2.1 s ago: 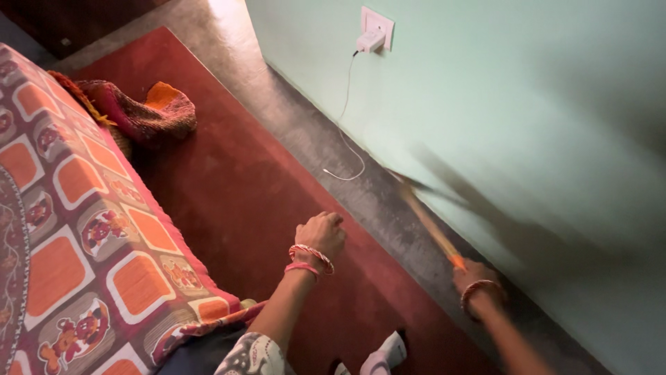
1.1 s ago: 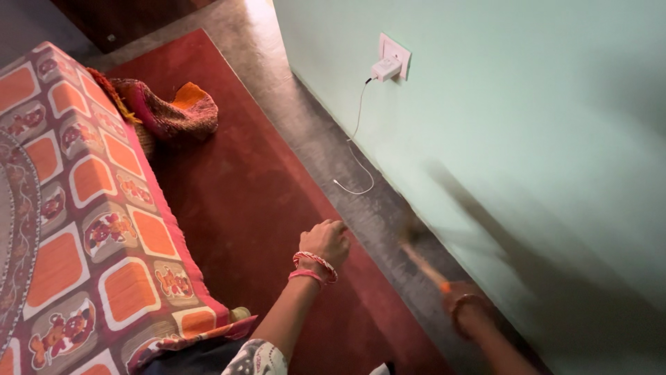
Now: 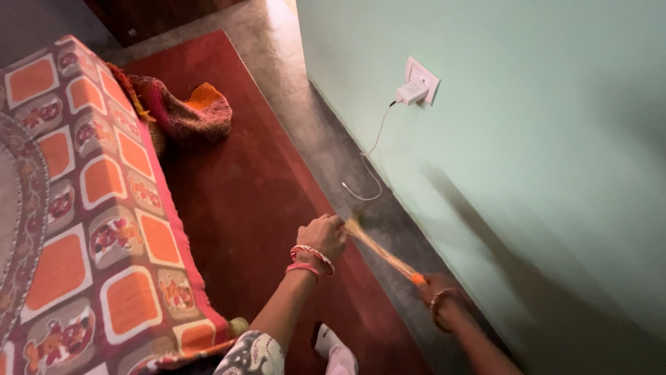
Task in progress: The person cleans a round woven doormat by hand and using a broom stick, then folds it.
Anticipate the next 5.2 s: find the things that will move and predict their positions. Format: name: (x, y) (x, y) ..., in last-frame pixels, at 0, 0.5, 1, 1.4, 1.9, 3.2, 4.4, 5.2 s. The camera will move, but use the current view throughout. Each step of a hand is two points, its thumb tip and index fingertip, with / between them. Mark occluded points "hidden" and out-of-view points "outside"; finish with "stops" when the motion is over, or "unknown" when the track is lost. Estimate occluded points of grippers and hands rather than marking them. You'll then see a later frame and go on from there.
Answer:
straw hand broom with orange handle: (383, 253) (400, 260) (401, 239) (384, 241) (407, 233) (369, 207) (384, 222) (350, 231)
left hand: (343, 231)/(341, 227) (333, 225)/(333, 222) (326, 224)/(326, 219) (323, 227)/(322, 222) (307, 225)/(306, 221) (292, 222)/(292, 216) (285, 240)/(284, 234) (291, 258)/(289, 253)
right hand: (419, 286)/(422, 290) (419, 288)/(423, 291) (427, 272)/(433, 278) (405, 266)/(410, 270) (421, 274)/(427, 280) (397, 245)/(403, 238) (405, 260)/(411, 269) (379, 252)/(385, 262)

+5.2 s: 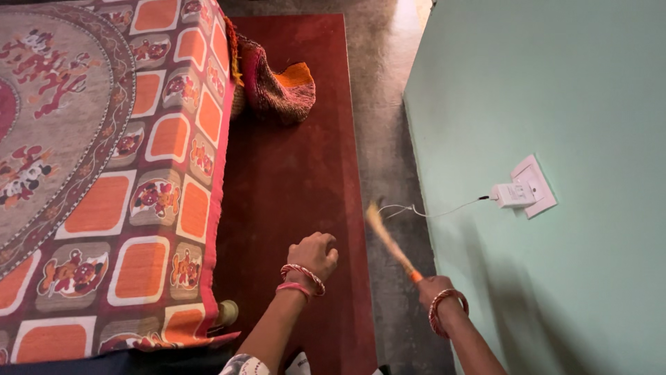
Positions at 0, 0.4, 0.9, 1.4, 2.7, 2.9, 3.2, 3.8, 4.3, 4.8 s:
straw hand broom with orange handle: (393, 247) (368, 246) (376, 300) (364, 272) (408, 341) (390, 302) outside (375, 279) (397, 276) (344, 316)
left hand: (333, 250)/(332, 244) (326, 259)/(324, 251) (322, 269)/(319, 262) (298, 294)/(295, 284) (296, 369)/(292, 355) (301, 362)/(298, 350) (312, 347)/(305, 335) (316, 326)/(309, 317) (316, 314)/(310, 306) (311, 298)/(305, 289)
right hand: (413, 281)/(415, 293) (406, 279)/(407, 284) (422, 302)/(438, 304) (438, 306)/(432, 283) (479, 347)/(481, 343) (459, 331)/(456, 316) (442, 367)/(444, 360) (445, 299)/(443, 294) (458, 292)/(456, 286) (395, 321)/(392, 313)

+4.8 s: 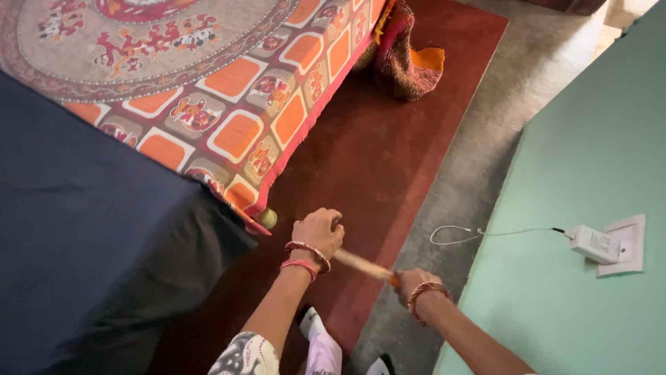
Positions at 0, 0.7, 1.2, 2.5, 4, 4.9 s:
straw hand broom with orange handle: (359, 264) (373, 219) (391, 228) (349, 196) (390, 153) (373, 161)
left hand: (340, 227)/(339, 219) (316, 208)/(315, 200) (309, 200)/(309, 194) (338, 157)/(337, 152) (336, 117)/(336, 115) (332, 112)/(332, 109)
right hand: (401, 292)/(403, 285) (404, 263)/(412, 260) (433, 284)/(439, 276) (389, 222)/(380, 217) (408, 185)/(413, 190) (398, 184)/(402, 195)

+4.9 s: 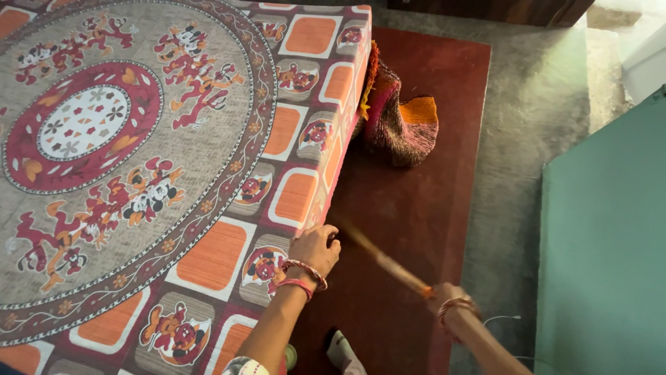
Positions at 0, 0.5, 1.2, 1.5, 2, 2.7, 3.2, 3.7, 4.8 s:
straw hand broom with orange handle: (389, 264) (360, 267) (435, 232) (386, 270) (463, 242) (483, 266) (482, 329) (506, 273) (509, 324)
left hand: (337, 241)/(334, 232) (336, 235)/(334, 228) (340, 233)/(339, 226) (357, 230)/(356, 222) (371, 227)/(370, 219) (410, 226)/(410, 218) (433, 229)/(431, 220) (448, 231)/(445, 221) (469, 234)/(466, 222)
right hand: (428, 296)/(435, 309) (396, 301)/(401, 289) (449, 276)/(453, 287) (428, 305)/(429, 296) (486, 297)/(492, 298) (535, 315)/(543, 322) (572, 355)/(556, 347) (585, 337)/(579, 322) (590, 371)/(588, 374)

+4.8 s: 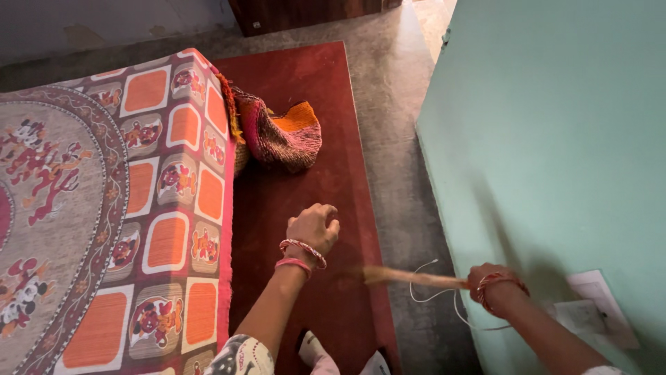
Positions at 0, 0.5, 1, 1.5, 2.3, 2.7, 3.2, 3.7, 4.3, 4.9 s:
straw hand broom with orange handle: (415, 278) (421, 264) (440, 224) (415, 259) (369, 241) (416, 231) (377, 199) (397, 207) (408, 189) (406, 174)
left hand: (335, 221)/(333, 212) (341, 221)/(338, 211) (335, 211)/(334, 203) (326, 211)/(327, 203) (308, 204)/(310, 196) (298, 203)/(299, 195) (298, 186)/(299, 181) (323, 164)/(324, 159) (321, 151)/(321, 148) (313, 140)/(314, 138)
right hand: (480, 289)/(482, 292) (491, 278)/(487, 273) (500, 271)/(498, 264) (429, 286)/(442, 298) (383, 265)/(391, 276) (418, 269)/(425, 274) (398, 233)/(402, 241) (409, 229)/(416, 234) (420, 210)/(426, 221) (416, 196)/(421, 205)

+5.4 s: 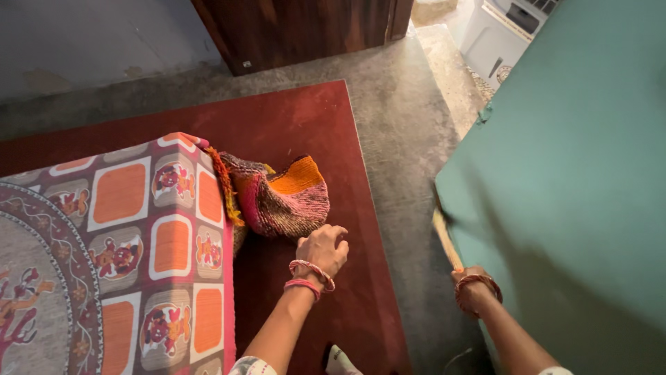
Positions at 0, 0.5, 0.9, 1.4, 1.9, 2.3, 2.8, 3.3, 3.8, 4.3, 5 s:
straw hand broom with orange handle: (446, 241) (452, 218) (441, 216) (448, 304) (432, 244) (424, 277) (400, 251) (469, 205) (398, 257) (394, 189) (362, 178)
left hand: (344, 241)/(344, 233) (345, 237)/(344, 229) (359, 229)/(358, 220) (373, 246)/(370, 236) (375, 252)/(370, 242) (370, 252)/(366, 243) (362, 255)/(357, 246) (354, 250)/(350, 242) (350, 215)/(349, 208) (331, 199)/(331, 194) (325, 174)/(325, 171)
right hand: (453, 273)/(460, 281) (464, 259)/(468, 263) (478, 257)/(479, 248) (518, 284)/(506, 283) (497, 275)/(486, 267) (482, 286)/(487, 290) (469, 271)/(462, 261) (513, 227)/(517, 231) (461, 252)/(454, 252) (455, 221)/(454, 218) (421, 194)/(418, 191)

